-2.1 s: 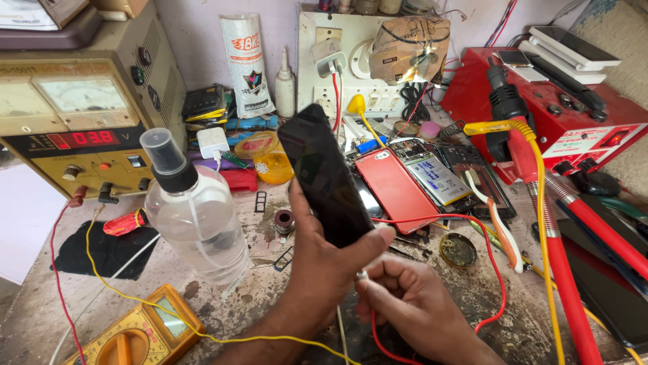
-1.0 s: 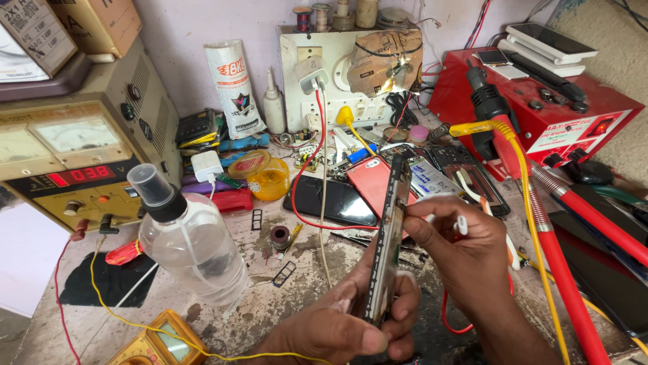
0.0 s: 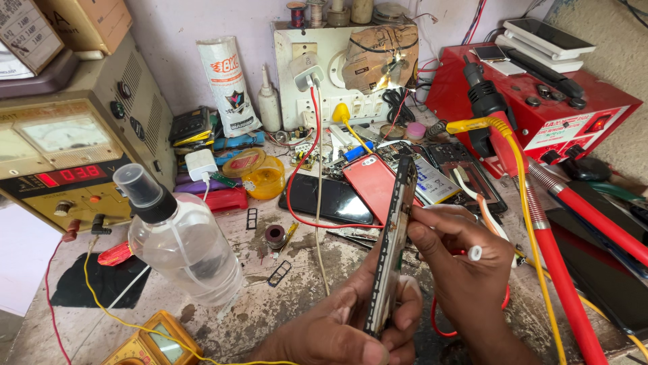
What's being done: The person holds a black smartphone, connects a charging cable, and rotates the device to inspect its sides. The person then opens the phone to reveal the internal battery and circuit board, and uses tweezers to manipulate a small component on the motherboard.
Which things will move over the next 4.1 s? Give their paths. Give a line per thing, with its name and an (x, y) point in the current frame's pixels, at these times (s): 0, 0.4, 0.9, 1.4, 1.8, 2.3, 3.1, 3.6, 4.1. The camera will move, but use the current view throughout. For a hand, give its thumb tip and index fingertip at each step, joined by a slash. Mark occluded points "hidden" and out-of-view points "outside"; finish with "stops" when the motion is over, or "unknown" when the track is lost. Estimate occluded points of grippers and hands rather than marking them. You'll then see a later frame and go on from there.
black smartphone: (391, 245) (385, 238) (379, 234) (380, 235) (384, 237) (393, 242) (388, 233) (376, 225) (296, 196)
red charging cable: (354, 226) (353, 227) (343, 231) (345, 230) (348, 228) (358, 229) (454, 224) (430, 326) (412, 238)
left hand: (383, 363)/(408, 229) (368, 345)/(410, 232) (356, 330)/(402, 306) (355, 329)/(421, 246) (366, 343)/(416, 243) (387, 364)/(406, 229) (404, 336)/(369, 203) (404, 313)/(344, 194) (320, 231)/(298, 185)
right hand: (414, 231)/(418, 212) (415, 231)/(414, 209) (416, 232)/(412, 212) (411, 233)/(409, 212) (408, 237)/(413, 213) (417, 232)/(419, 214) (401, 242)/(394, 208) (405, 248)/(403, 220) (385, 263)/(366, 260)

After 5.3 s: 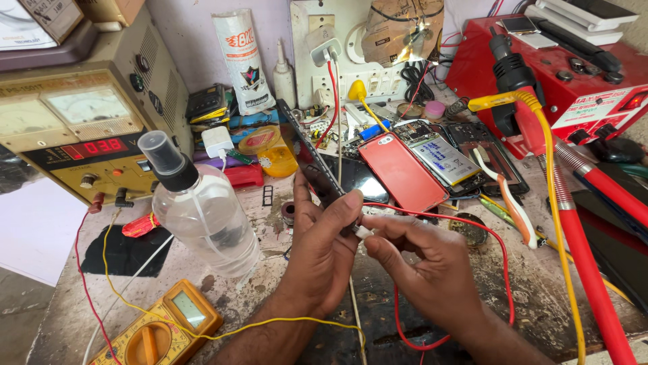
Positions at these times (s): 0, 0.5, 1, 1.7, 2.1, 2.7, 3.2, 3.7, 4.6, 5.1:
black smartphone: (314, 165) (310, 163) (317, 166) (334, 166) (376, 184) (393, 201) stops
red charging cable: (430, 215) (432, 215) (433, 213) (441, 216) (329, 199) stops
left hand: (351, 197)/(320, 153) (351, 200)/(320, 161) (365, 211)/(304, 158) (386, 229)/(320, 157) (419, 258)/(351, 161) (427, 276)/(360, 170) (425, 280)/(367, 177) (424, 279)/(365, 176) (423, 280)/(357, 177) (422, 286)/(366, 177)
right hand: (370, 248)/(369, 221) (368, 248)/(369, 227) (365, 251)/(364, 242) (372, 256)/(367, 261) (436, 208)/(418, 188) (437, 202)/(427, 192) (436, 203)/(428, 196) (435, 204)/(425, 198) (433, 206)/(426, 201) (432, 207)/(425, 192)

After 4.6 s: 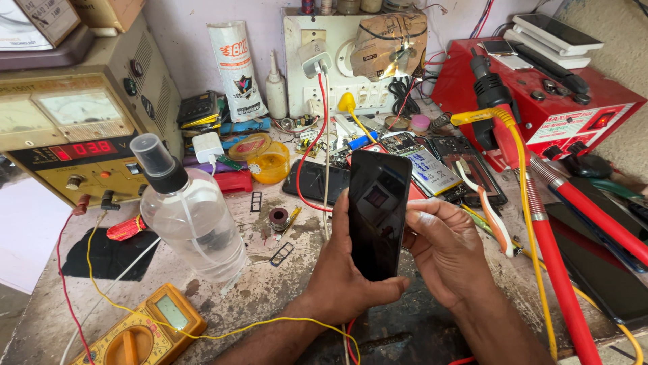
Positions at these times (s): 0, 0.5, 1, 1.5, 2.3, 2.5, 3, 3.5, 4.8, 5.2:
left hand: (405, 286)/(343, 187) (404, 292)/(352, 186) (404, 292)/(350, 188) (403, 293)/(350, 190) (402, 295)/(362, 188) stops
right hand: (415, 215)/(409, 210) (414, 216)/(407, 202) (411, 218)/(405, 192) (412, 218)/(407, 194) (415, 219)/(412, 199) stops

